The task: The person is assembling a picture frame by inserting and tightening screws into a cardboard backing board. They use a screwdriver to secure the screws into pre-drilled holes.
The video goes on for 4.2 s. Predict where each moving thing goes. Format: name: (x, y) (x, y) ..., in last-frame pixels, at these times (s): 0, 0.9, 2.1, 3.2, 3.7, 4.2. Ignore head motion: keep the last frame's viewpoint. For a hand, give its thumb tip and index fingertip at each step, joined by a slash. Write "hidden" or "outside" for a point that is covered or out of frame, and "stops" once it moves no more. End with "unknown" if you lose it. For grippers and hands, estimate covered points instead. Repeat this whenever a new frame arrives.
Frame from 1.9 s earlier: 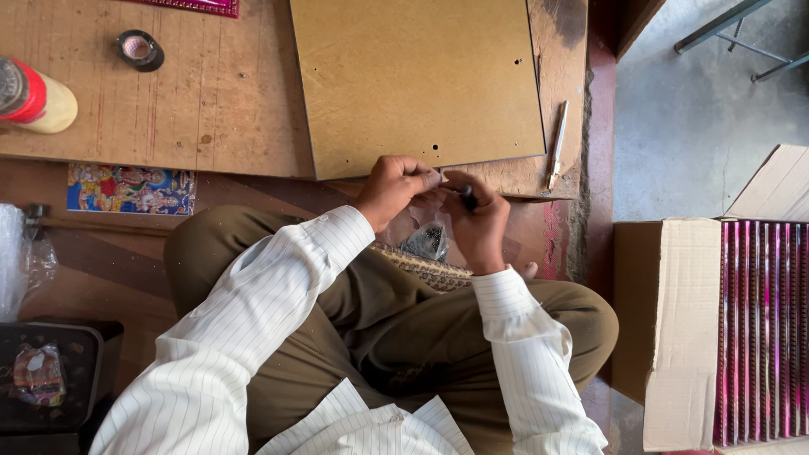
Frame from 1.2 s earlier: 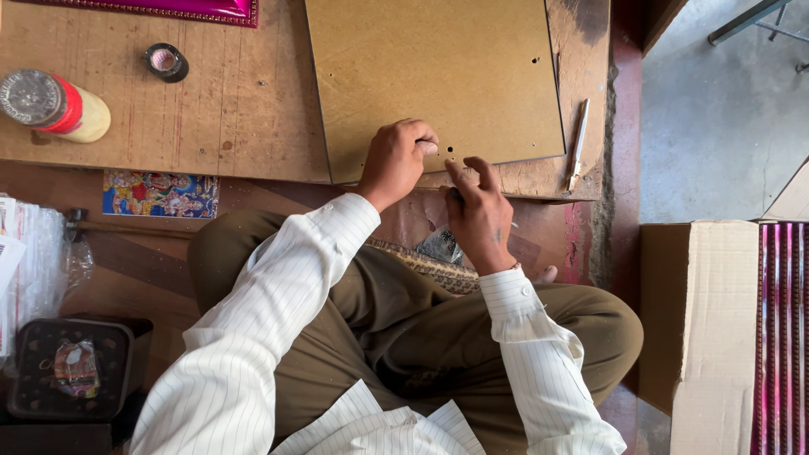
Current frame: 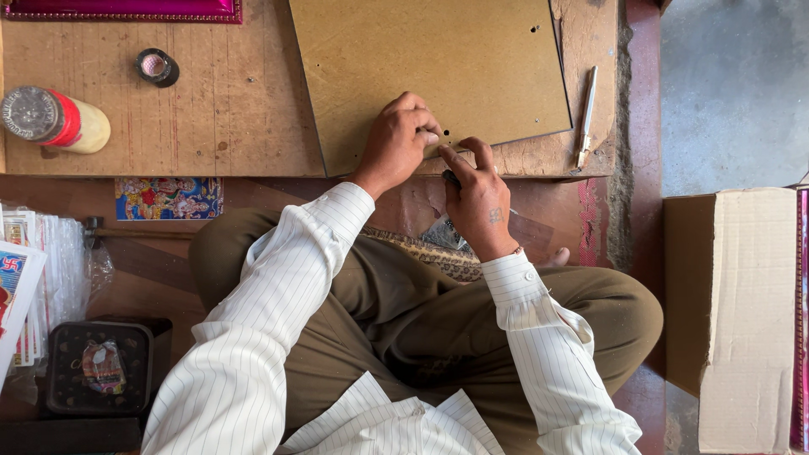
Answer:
black-handled screwdriver: (450, 181) (518, 142) (465, 108) (465, 97) stops
left hand: (433, 137)/(433, 134) (435, 133)/(432, 134) (427, 134)/(435, 136) (455, 126)/(459, 117) stops
right hand: (451, 179)/(441, 149) (500, 147)/(510, 102) (466, 105)/(484, 63) (469, 101)/(484, 53) (466, 99)/(475, 51) (454, 100)/(470, 62)

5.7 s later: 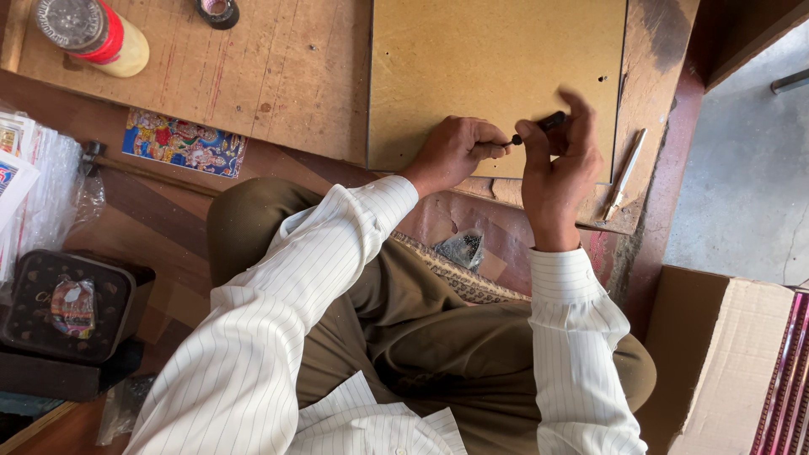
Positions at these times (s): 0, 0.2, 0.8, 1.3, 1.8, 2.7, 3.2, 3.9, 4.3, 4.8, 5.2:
black-handled screwdriver: (531, 131) (527, 132) (523, 129) (523, 132) (524, 131) (523, 137) stops
right hand: (527, 122)/(556, 96) (536, 120)/(542, 91) (533, 118)/(544, 86) (516, 121)/(536, 115) (528, 137)/(548, 108) (527, 133)/(539, 109) (527, 130)/(542, 130) (527, 138)/(540, 128) (525, 133)/(536, 120) (527, 133)/(528, 122) (515, 134)/(535, 112)

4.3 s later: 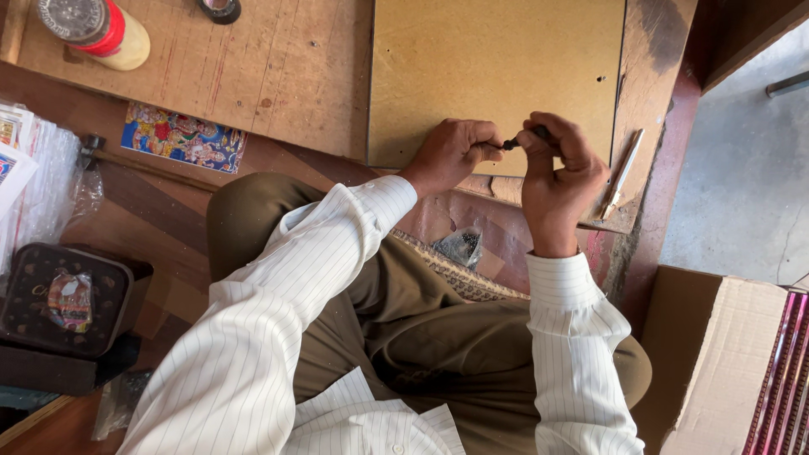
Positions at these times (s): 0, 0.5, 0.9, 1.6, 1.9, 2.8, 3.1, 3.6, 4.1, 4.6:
black-handled screwdriver: (522, 139) (516, 144) (519, 139) (520, 139) (522, 138) (512, 137) (525, 135) (546, 155) (543, 156) (513, 166)
left hand: (501, 154)/(494, 149) (500, 156)/(492, 152) (502, 154)/(498, 147) (503, 153)/(498, 151) (502, 154)/(502, 148) (505, 155)/(498, 149) (506, 165)/(480, 148) (473, 148)/(477, 151) (474, 151)/(471, 154) (465, 98)/(459, 101)
right hand: (524, 131)/(535, 118) (526, 131)/(527, 120) (515, 131)/(535, 110) (520, 132)/(539, 128) (519, 136)/(535, 114) (515, 135)/(524, 93) (514, 133)/(542, 86) (540, 146)/(560, 110) (538, 147)/(556, 112) (497, 163)/(501, 157)

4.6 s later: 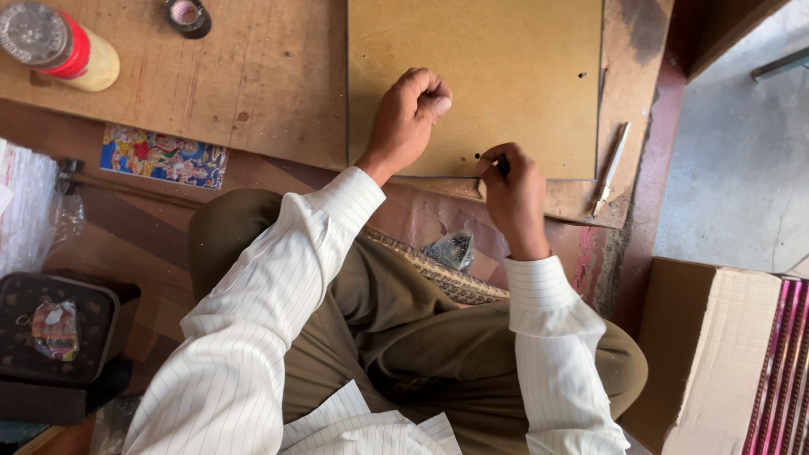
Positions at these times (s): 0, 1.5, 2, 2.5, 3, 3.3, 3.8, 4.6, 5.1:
black-handled screwdriver: (499, 167) (555, 172) (543, 166) (532, 153) (511, 152) (513, 149) (513, 144) (507, 130) (506, 131)
left hand: (447, 101)/(440, 104) (463, 157)/(463, 156) (460, 154)/(459, 155) (461, 150)/(461, 152) (454, 148)/(464, 157) (453, 145)/(465, 157) (454, 146)/(464, 156) (487, 153)/(488, 147) (485, 151)/(486, 149)
right hand: (483, 164)/(487, 159) (568, 130)/(580, 116) (553, 136)/(565, 106) (552, 132)/(568, 103) (515, 140)/(542, 103) (515, 141)/(550, 101) (514, 134)/(545, 101) (501, 127)/(526, 87) (490, 129)/(521, 85)

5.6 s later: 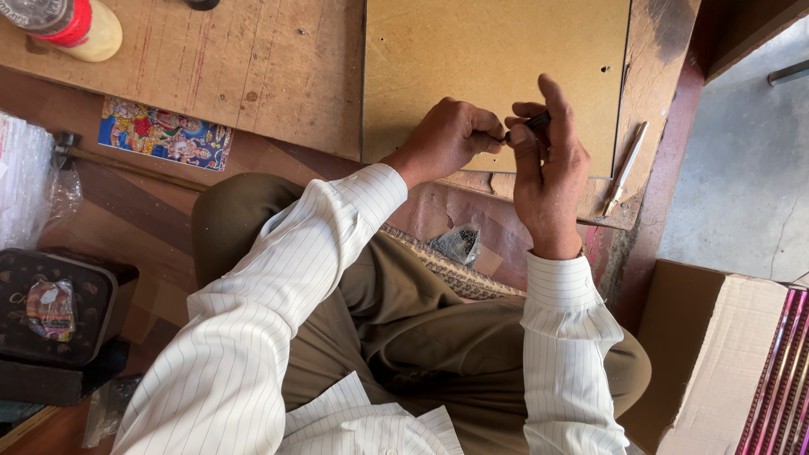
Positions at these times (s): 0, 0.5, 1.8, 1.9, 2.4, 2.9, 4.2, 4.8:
black-handled screwdriver: (525, 128) (525, 130) (519, 132) (515, 133) (513, 139) (513, 140) (517, 135) (515, 134)
right hand: (519, 123)/(543, 85) (511, 131)/(543, 104) (519, 127)/(544, 124) (525, 133)/(533, 114) (524, 136)/(530, 123) (523, 128)/(528, 117) (529, 140)/(548, 114) (516, 133)/(522, 103)

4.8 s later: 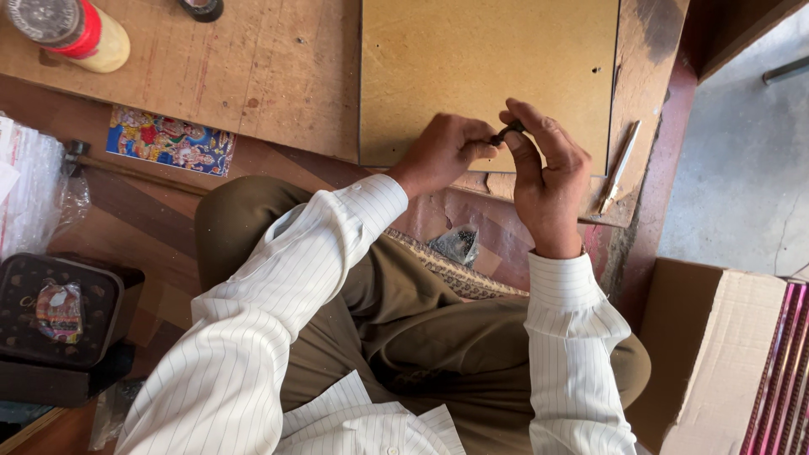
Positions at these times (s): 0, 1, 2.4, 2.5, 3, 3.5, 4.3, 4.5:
brown cardboard backing board: (487, 71) (487, 71) (498, 61) (501, 56) (471, 70) (467, 74) stops
black-handled screwdriver: (507, 133) (512, 128) (569, 185) (541, 189) (541, 178) (527, 187) stops
left hand: (499, 151)/(497, 146) (494, 158)/(474, 143) (456, 142)/(462, 139) (457, 142)/(464, 135) (478, 151)/(472, 144) (464, 149)/(465, 155) (467, 155)/(453, 147) (486, 142)/(475, 134)
right hand: (509, 132)/(513, 103) (499, 135)/(520, 96) (596, 180)/(607, 166) (564, 177)/(566, 170) (545, 165)/(547, 145) (536, 161)/(538, 151) stops

